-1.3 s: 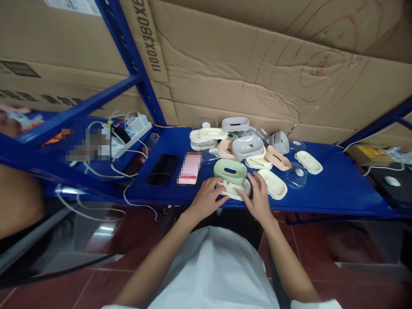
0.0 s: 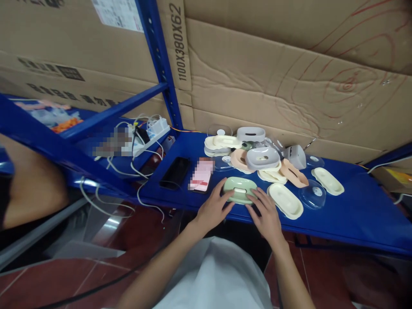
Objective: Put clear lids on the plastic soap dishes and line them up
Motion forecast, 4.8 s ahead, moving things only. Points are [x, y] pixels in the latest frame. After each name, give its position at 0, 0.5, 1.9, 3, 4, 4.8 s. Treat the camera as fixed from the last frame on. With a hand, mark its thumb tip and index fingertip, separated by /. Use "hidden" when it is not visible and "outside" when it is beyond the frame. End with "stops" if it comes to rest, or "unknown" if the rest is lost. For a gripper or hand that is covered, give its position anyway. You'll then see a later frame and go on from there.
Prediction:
green soap dish: [240, 188] [240, 190] [237, 197] [235, 199] [236, 199] [348, 209]
clear plastic lid: [223, 162] [223, 162] [222, 164] [237, 197] [238, 197] [350, 207]
left hand: [232, 203]/[235, 193] [232, 204]/[235, 192] [230, 210]/[230, 202] [233, 213]/[224, 179] [230, 212]/[231, 183] [246, 210]/[255, 198]
right hand: [248, 207]/[246, 197] [248, 207]/[246, 195] [226, 174]/[218, 152] [235, 212]/[231, 194] [235, 213]/[231, 192] [337, 208]/[362, 204]

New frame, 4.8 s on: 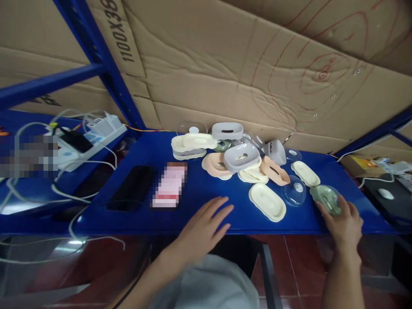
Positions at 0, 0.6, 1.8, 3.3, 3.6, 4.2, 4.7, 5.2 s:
cream oval tray: [267, 202] [233, 215] [217, 206] hidden hidden hidden hidden hidden
pink soap dish: [275, 171] [275, 170] [256, 196] [218, 208] [215, 205] [218, 203] [219, 205] [256, 201]
clear plastic lid: [294, 191] [294, 191] [294, 191] [219, 204] [218, 201] [221, 200] [222, 202] [261, 198]
left hand: [227, 223]/[236, 206] [216, 223]/[226, 219] [206, 218]/[209, 209] [207, 221]/[200, 190] [207, 220]/[201, 190] [207, 220]/[205, 194] [212, 219]/[210, 193] [209, 218]/[211, 193]
right hand: [317, 200]/[339, 193] [281, 190]/[285, 177] [257, 214]/[255, 200] [225, 226]/[216, 210] [225, 223]/[213, 210] [230, 220]/[217, 207] [232, 221]/[219, 209] [265, 216]/[261, 201]

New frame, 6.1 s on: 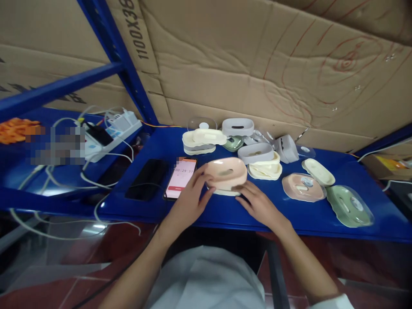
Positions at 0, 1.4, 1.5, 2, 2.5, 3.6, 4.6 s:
pink soap dish: [225, 173] [227, 187] [227, 187] [227, 189] [226, 192] [225, 189] hidden
cream oval tray: [227, 191] hidden hidden hidden hidden hidden [235, 204]
clear plastic lid: hidden [258, 166] [259, 167] [246, 185] [226, 189] [225, 186] [242, 184]
cream oval tray: [265, 165] [265, 165] [252, 155] [245, 164] stops
cream oval tray: hidden hidden hidden [261, 202] [273, 199] [271, 183] [269, 187]
cream oval tray: [265, 173] [265, 173] [254, 174] [261, 172] [255, 177] stops
left hand: [212, 187]/[214, 179] [218, 201]/[224, 196] [218, 201]/[223, 195] [219, 203]/[224, 190] [221, 207]/[223, 182] [215, 203]/[219, 183] [225, 206]/[227, 182]
right hand: [236, 199]/[230, 191] [264, 172]/[260, 158] [258, 172]/[258, 159] [252, 185]/[245, 178] [228, 208]/[221, 196] [262, 206]/[258, 190] [259, 191]/[253, 182]

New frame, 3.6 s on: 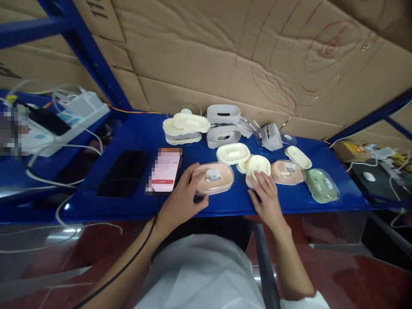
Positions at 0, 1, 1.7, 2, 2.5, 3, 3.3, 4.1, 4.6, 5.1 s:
pink soap dish: [214, 179] hidden [213, 189] [213, 187] [212, 186] [214, 187] [217, 179] [321, 161] stops
clear plastic lid: [214, 175] [233, 174] [227, 182] [215, 184] [212, 183] [214, 184] [220, 176] [324, 158] stops
cream oval tray: [233, 154] [233, 154] [233, 154] [233, 154] [233, 154] [233, 154] [233, 154] [233, 154] [233, 152] [211, 181]
left hand: [204, 193]/[207, 173] [214, 196]/[215, 171] [204, 204]/[206, 192] [205, 201]/[202, 174] [207, 201]/[201, 175] [205, 200]/[201, 176] [199, 197]/[198, 177] [203, 199]/[210, 191] [231, 177]/[234, 162] [201, 195]/[209, 192]
right hand: [250, 192]/[247, 178] [248, 178]/[242, 170] [227, 193]/[225, 175] [223, 204]/[213, 189] [219, 204]/[209, 190] [219, 201]/[214, 182] [223, 196]/[226, 175] [324, 157]/[333, 160] [253, 194]/[257, 180] [252, 191]/[247, 186]

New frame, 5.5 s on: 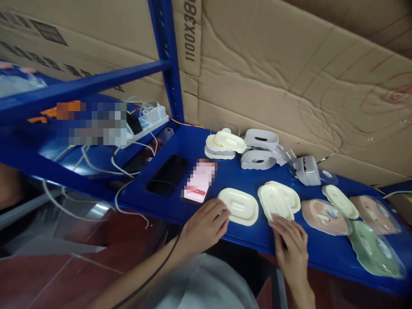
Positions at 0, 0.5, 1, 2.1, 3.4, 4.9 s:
cream oval tray: [276, 203] [260, 184] stops
grey soap dish: [258, 160] [257, 159] [260, 173] [242, 208] [243, 209] [246, 213]
clear plastic lid: hidden hidden hidden hidden [258, 151] [251, 211]
left hand: [227, 218]/[233, 217] [226, 219]/[232, 218] [226, 220]/[232, 218] [230, 223]/[232, 205] [229, 223]/[233, 203] [229, 225]/[234, 198]
right hand: [277, 230]/[269, 224] [267, 171]/[268, 154] [267, 181]/[263, 174] [243, 228]/[237, 212] [256, 156]/[248, 146] [246, 237]/[242, 217]

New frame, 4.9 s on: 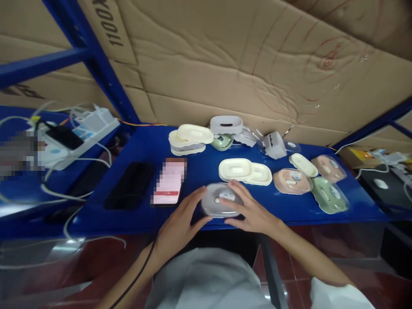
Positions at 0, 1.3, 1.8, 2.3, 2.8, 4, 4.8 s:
cream oval tray: [235, 169] [235, 169] [216, 173] [213, 165] stops
grey soap dish: [221, 201] [347, 186] stops
clear plastic lid: [223, 197] [349, 185] stops
grey soap dish: [276, 145] [276, 145] [276, 145] [281, 138] [227, 186] [224, 202] [224, 203]
cream oval tray: [303, 165] [303, 165] [303, 165] [303, 165] [298, 164] [228, 216] hidden
left hand: [208, 216]/[207, 190] [219, 202]/[223, 188] [215, 191]/[213, 179] [211, 181]/[212, 171] [217, 202]/[223, 194] [218, 217]/[226, 207] [214, 221]/[224, 217]
right hand: [228, 222]/[219, 205] [305, 184]/[303, 173] [285, 163]/[282, 157] [281, 150]/[283, 144] [285, 166]/[283, 161] [238, 217]/[238, 197] [257, 166]/[255, 150]

